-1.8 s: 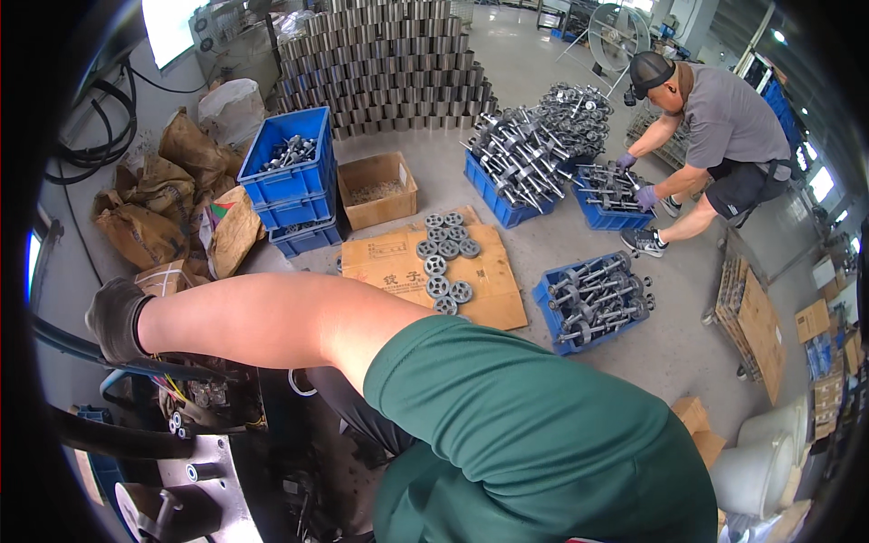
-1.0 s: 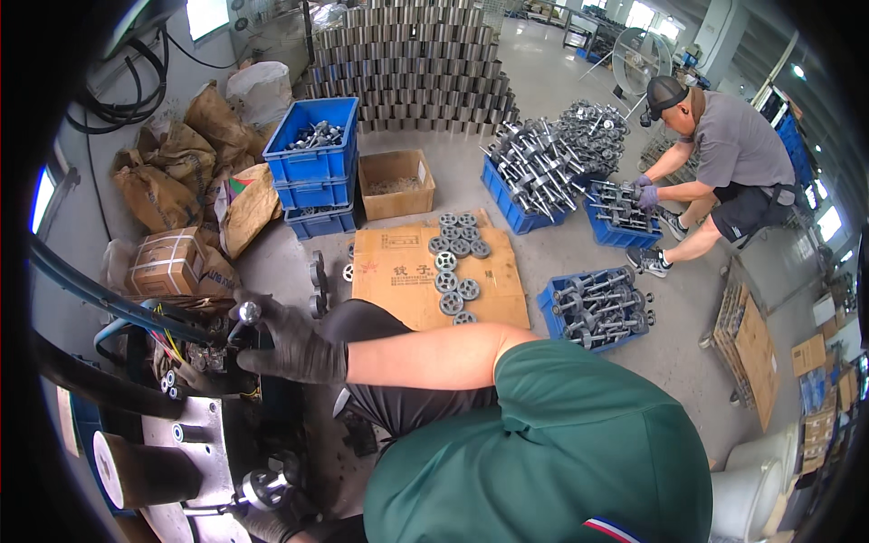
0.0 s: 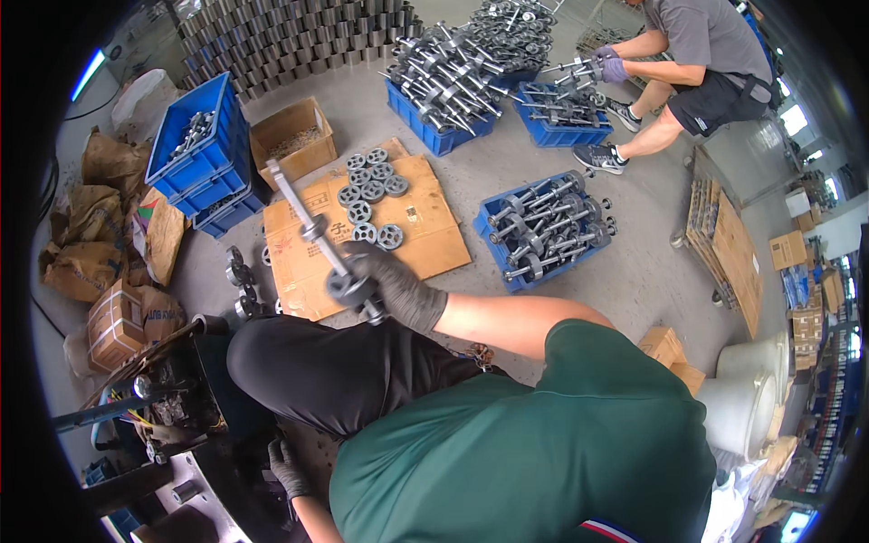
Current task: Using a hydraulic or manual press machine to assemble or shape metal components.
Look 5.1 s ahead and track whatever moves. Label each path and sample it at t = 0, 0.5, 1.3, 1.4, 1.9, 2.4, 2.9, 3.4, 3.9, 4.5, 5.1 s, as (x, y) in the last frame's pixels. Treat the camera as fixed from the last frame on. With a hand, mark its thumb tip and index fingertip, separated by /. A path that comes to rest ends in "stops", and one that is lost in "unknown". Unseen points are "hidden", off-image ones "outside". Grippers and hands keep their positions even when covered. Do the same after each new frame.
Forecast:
steel shaft with fitted gear wheel: (323, 242) (541, 207) hidden hidden hidden hidden hidden hidden hidden hidden hidden
left hand: (282, 442)/(282, 438) (301, 444)/(299, 440) (293, 445)/(291, 445) (277, 449)/(274, 447) outside (554, 500)/(561, 496) (562, 483)/(562, 484) (568, 477)/(569, 476) (553, 492)/(557, 490) (531, 491)/(535, 489) outside
right hand: (358, 259)/(341, 264) (536, 209)/(524, 209) (468, 203)/(471, 193) (415, 207)/(411, 198) (216, 324)/(214, 321) (240, 333)/(244, 332) (231, 316)/(234, 316) (235, 312)/(237, 311) (207, 483)/(202, 488) (177, 482)/(163, 480) (182, 494)/(174, 486)

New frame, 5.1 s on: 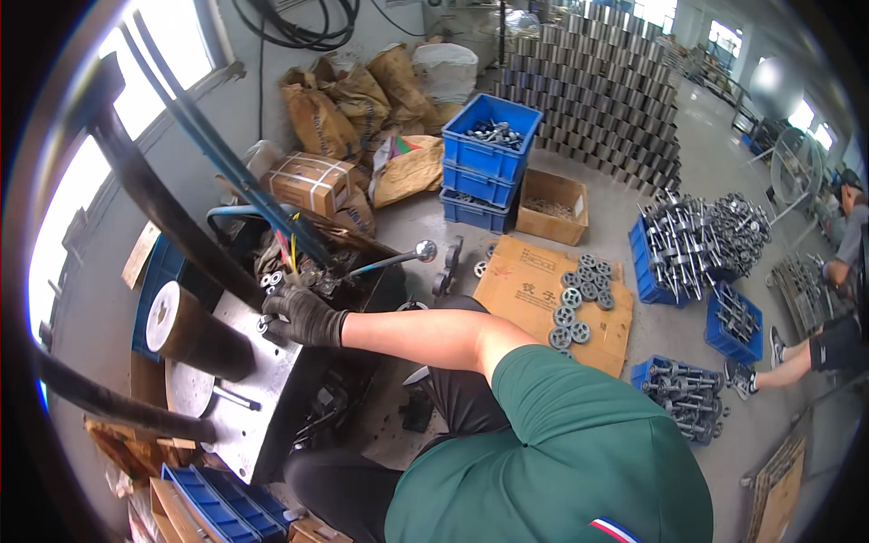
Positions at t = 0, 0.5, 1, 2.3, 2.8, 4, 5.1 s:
steel shaft with collar: hidden hidden (274, 347) (559, 276) (594, 357) (564, 366) (528, 338)
left hand: outside (279, 529)/(278, 525) (302, 401)/(309, 403) (373, 405)/(377, 405) (381, 406)/(377, 410) (375, 426)/(375, 427) (382, 430)/(379, 429)
right hand: (272, 328)/(271, 317) (299, 319)/(302, 314) (293, 291)/(286, 279) (548, 262)/(550, 267) (605, 343)/(600, 350) (553, 377)/(564, 359) (556, 359)/(555, 351)

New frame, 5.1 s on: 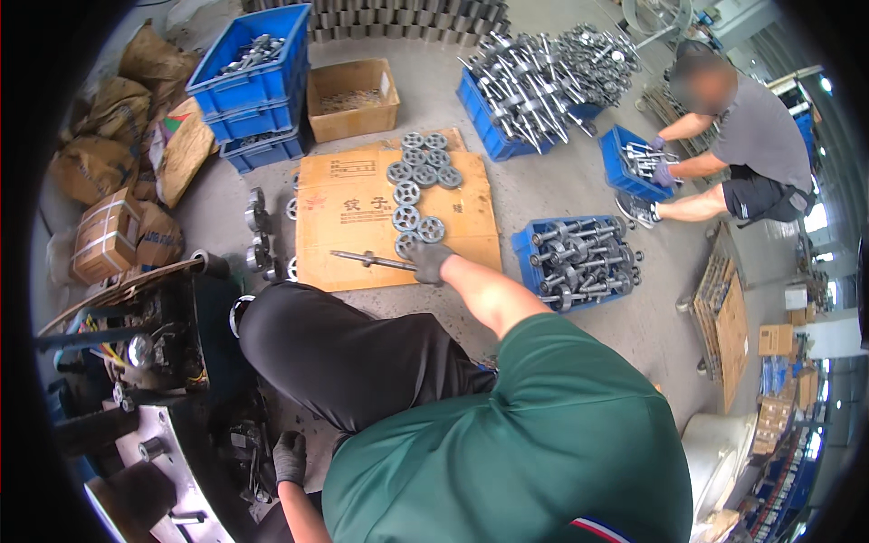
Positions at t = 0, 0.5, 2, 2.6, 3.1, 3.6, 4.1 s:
steel shaft with collar: (377, 261) (381, 232) (214, 492) outside hidden hidden hidden
grey gear wheel with holes: (429, 267) (378, 306) (254, 469) (193, 525) hidden hidden hidden
blue press lever with metal knob: (140, 358) (140, 358) (144, 390) (137, 386) (133, 392) (136, 392) (160, 387)
left hand: (301, 438)/(299, 437) (273, 428)/(261, 417) (227, 471)/(234, 460) (177, 524)/(178, 517) unknown
right hand: (419, 270)/(414, 260) (375, 283)/(359, 282) (163, 331)/(152, 325) (169, 339)/(162, 336) (158, 360)/(154, 341) (178, 363)/(170, 349) (233, 363)/(218, 354)

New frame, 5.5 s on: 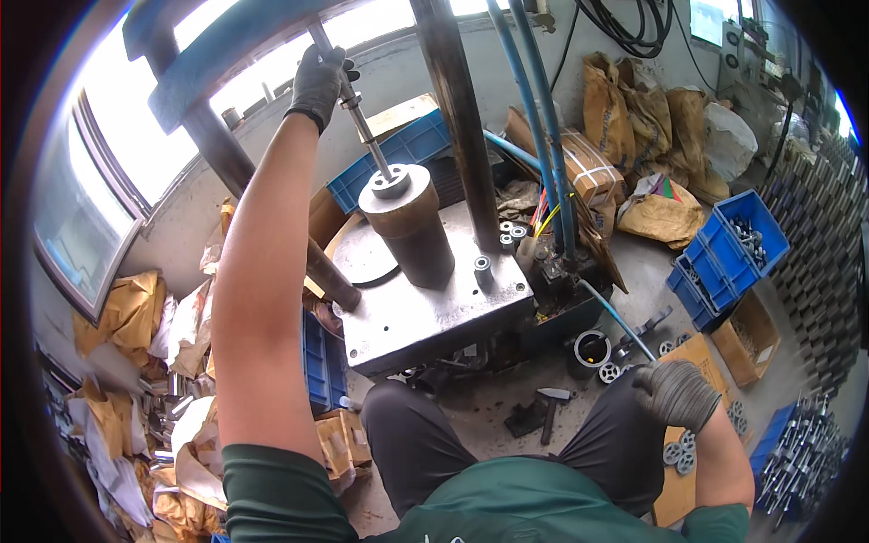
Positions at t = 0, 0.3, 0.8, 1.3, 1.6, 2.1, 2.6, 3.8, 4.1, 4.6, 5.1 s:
steel shaft with collar: (358, 119) (358, 121) (364, 126) (362, 127) (361, 132) (340, 131) (344, 139) (365, 128) (369, 131) (373, 136) (377, 143)
grey gear wheel with holes: (390, 182) (389, 182) (390, 182) (388, 182) (383, 181) (365, 167) (362, 166) (390, 178) stops
long metal sleeve tube: (322, 41) (323, 48) (332, 58) (330, 60) (328, 69) (322, 98) hidden (341, 73) (349, 84) (356, 93) (360, 101)
blue press lever with metal knob: (619, 322) (618, 259) (616, 310) (620, 311) (622, 321) (626, 251) (627, 305) (619, 321) stops
left hand: (343, 49)/(340, 48) (342, 62)/(345, 65) (344, 90)/(358, 98) (343, 93)/(356, 101) (340, 97)/(350, 101) (355, 145)/(363, 146) (355, 148)/(359, 143) (362, 141)/(379, 148) (364, 142)/(379, 148) (370, 151)/(383, 147) (375, 155)/(385, 145)
right hand: (641, 394)/(640, 385) (635, 195)/(635, 180) (642, 374)/(638, 364) (644, 372)/(637, 355) (641, 393)/(638, 382) (606, 175)/(613, 167) (624, 368)/(622, 360) (644, 390)/(646, 387) (645, 390)/(651, 388) (646, 391)/(651, 387) (650, 386)/(650, 377)

